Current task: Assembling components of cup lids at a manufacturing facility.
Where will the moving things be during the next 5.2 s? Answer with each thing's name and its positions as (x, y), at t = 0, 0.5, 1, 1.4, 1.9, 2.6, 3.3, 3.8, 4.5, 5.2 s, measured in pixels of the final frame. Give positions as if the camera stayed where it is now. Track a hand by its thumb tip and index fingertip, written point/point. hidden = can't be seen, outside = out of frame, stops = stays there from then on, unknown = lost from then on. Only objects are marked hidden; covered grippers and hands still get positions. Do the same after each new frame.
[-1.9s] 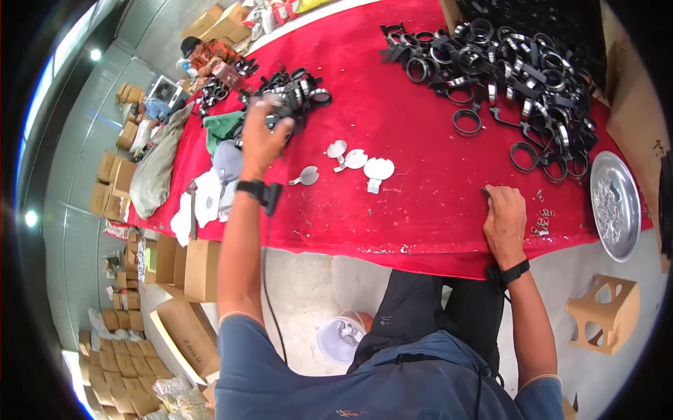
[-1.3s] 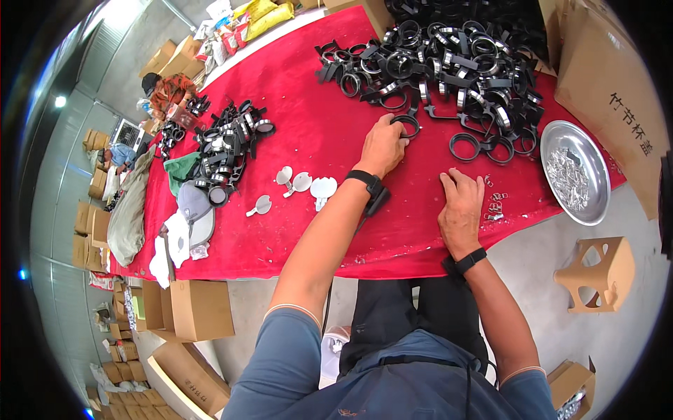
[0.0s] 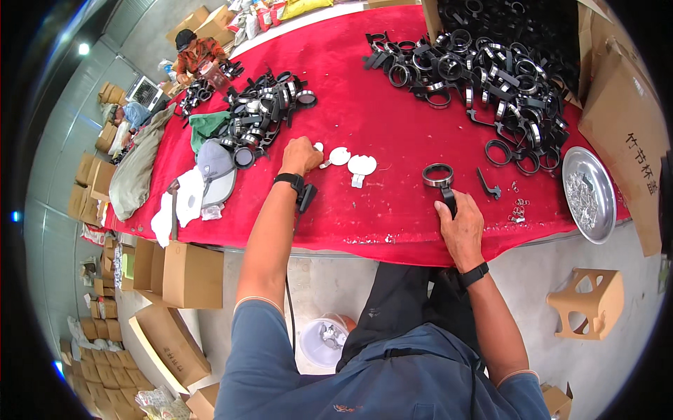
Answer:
black lid ring with handle and steel band: (439, 176) (440, 174) (440, 174) (440, 174) (432, 176) (437, 180) (437, 179) (436, 178) (447, 186) (441, 190)
round metal lid flap with tab: (319, 147) (417, 172) (464, 189) (468, 168) (429, 169) (435, 173) (440, 172) (447, 173) (454, 185) (441, 191)
left hand: (319, 153)/(308, 154) (394, 171)/(395, 169) (437, 195)/(440, 189) (417, 173)/(405, 145) (438, 182)/(427, 161) (438, 185)/(434, 168) (432, 187)/(430, 168) (427, 186)/(426, 170) (428, 202)/(440, 182) (430, 186)/(429, 176)
right hand: (439, 205)/(451, 192) (424, 199)/(425, 190) (458, 206)/(451, 203) (479, 180)/(479, 176) (447, 177)/(449, 171) (450, 184)/(451, 179) (445, 186)/(446, 181) (442, 189)/(443, 186) (452, 189)/(445, 176) (450, 192)/(453, 175)

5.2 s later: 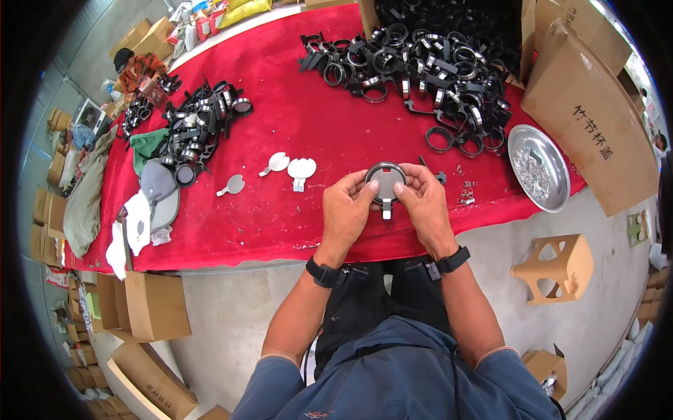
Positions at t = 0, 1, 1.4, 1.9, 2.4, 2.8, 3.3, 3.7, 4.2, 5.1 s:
black lid ring with handle and steel band: (386, 183) (366, 174) (368, 169) (367, 170) (366, 170) (372, 168) stops
round metal lid flap with tab: (386, 183) (367, 166) (369, 163) (367, 164) (366, 164) (372, 162) stops
small wire spring: hidden hidden hidden (471, 183) (471, 169) (403, 180) (372, 178) stops
left hand: (374, 180)/(373, 170) (366, 200)/(365, 166) (367, 196)/(364, 163) (365, 198)/(362, 165) (366, 197)/(361, 164) (371, 194)/(368, 159) (366, 185)/(368, 163) (369, 179)/(371, 162) (368, 178)/(372, 164) (365, 174)/(370, 163)
right hand: (395, 184)/(397, 167) (372, 161)/(372, 163) (488, 187)/(487, 180) (476, 185)/(477, 181) (473, 170)/(468, 167) (408, 183)/(402, 174) (385, 177)/(379, 173) (379, 178)/(373, 174) (379, 181)/(374, 177) (383, 179)/(380, 168)

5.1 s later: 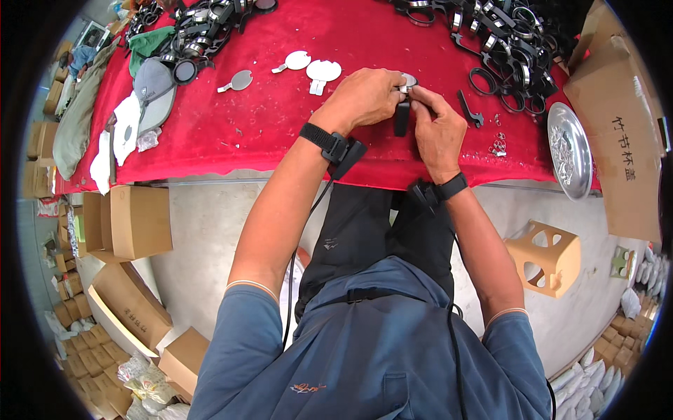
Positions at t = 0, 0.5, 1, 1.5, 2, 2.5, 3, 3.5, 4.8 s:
left hand: (395, 91)/(402, 82) (393, 89)/(399, 81) (396, 94)/(399, 79) (394, 95)/(398, 81) (392, 94)/(398, 79) (392, 94)/(398, 79) (394, 91)/(399, 78) (394, 90)/(400, 77) (396, 110)/(400, 82)
right hand: (416, 101)/(415, 88) (412, 111)/(415, 95) (412, 112)/(411, 95) (412, 117)/(410, 96) (409, 117)/(407, 96) (412, 114)/(409, 97) (409, 120)/(410, 100) (408, 118)/(408, 97) (412, 102)/(408, 92)

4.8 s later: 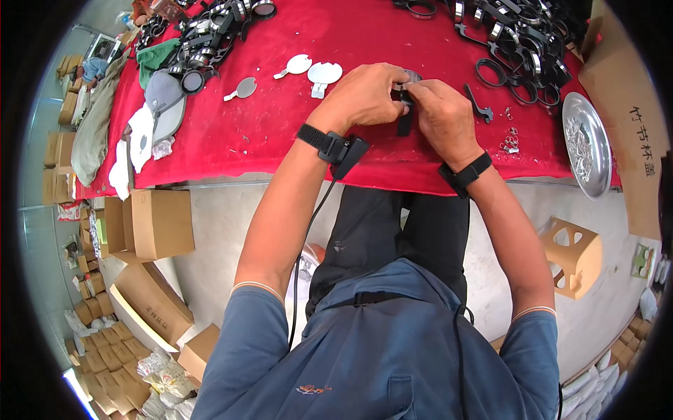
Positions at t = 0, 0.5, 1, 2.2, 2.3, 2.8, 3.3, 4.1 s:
round metal lid flap with tab: (411, 77) (412, 78) (411, 77) (401, 76) (407, 77) (400, 78) (397, 79) (406, 80)
left hand: (401, 109)/(404, 78) (401, 106)/(404, 76) (401, 91)/(406, 79) (386, 89)/(394, 74) (393, 90)/(400, 75) (388, 93)/(397, 74) (382, 95)/(392, 78) (390, 96)/(398, 79)
right hand: (417, 99)/(411, 89) (420, 95)/(418, 90) (416, 92)/(411, 86) (473, 137)/(474, 123) (515, 148)/(518, 136) (585, 162)/(586, 158) (567, 159)/(568, 158) (479, 123)/(477, 127)

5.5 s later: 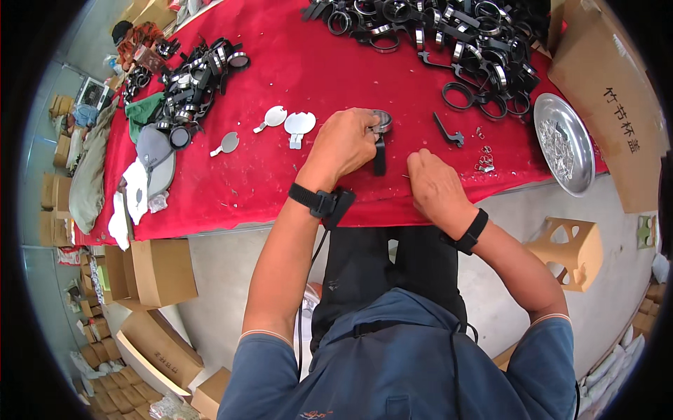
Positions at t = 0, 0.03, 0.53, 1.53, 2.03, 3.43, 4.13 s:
black lid ring with handle and steel band: (381, 124) (381, 125) (385, 122) (362, 129) (378, 125) stops
round metal lid flap with tab: (381, 118) (382, 118) (386, 116) (364, 122) (378, 120) stops
thin metal hinge pin: (406, 176) (406, 176) (412, 175) (394, 148) (385, 134) (377, 134) (377, 132)
left hand: (368, 132)/(376, 119) (367, 132)/(375, 119) (372, 130)/(380, 117) (353, 137)/(363, 124) (365, 136)/(373, 118) (365, 135)/(370, 117) (368, 131)/(371, 114)
right hand: (418, 175)/(417, 173) (419, 174)/(418, 172) (418, 177)/(421, 175) (399, 151)/(392, 147) (395, 132)/(389, 129) (382, 137)/(377, 135) (385, 146)/(384, 130)

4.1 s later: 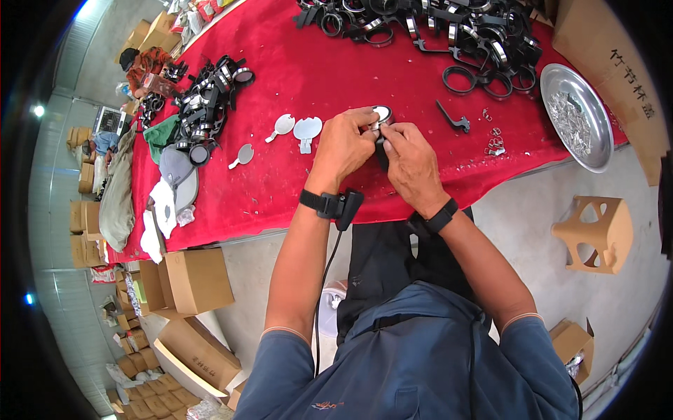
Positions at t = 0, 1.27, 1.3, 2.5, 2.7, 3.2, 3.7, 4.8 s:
black plastic lever piece: (453, 120) hidden hidden (416, 143) (422, 128) (457, 107) (457, 107) (446, 99)
left hand: (371, 129)/(373, 111) (388, 151)/(385, 112) (388, 150)/(384, 112) (392, 157)/(379, 116) (388, 151)/(379, 115) (382, 133)/(380, 114) (383, 134)/(380, 115) (404, 155)/(386, 115)
right hand: (389, 142)/(386, 126) (397, 133)/(399, 118) (395, 133)/(398, 118) (420, 150)/(420, 146) (424, 139)/(424, 132) (392, 122)/(396, 127) (394, 123)/(396, 131) (453, 105)/(450, 101)

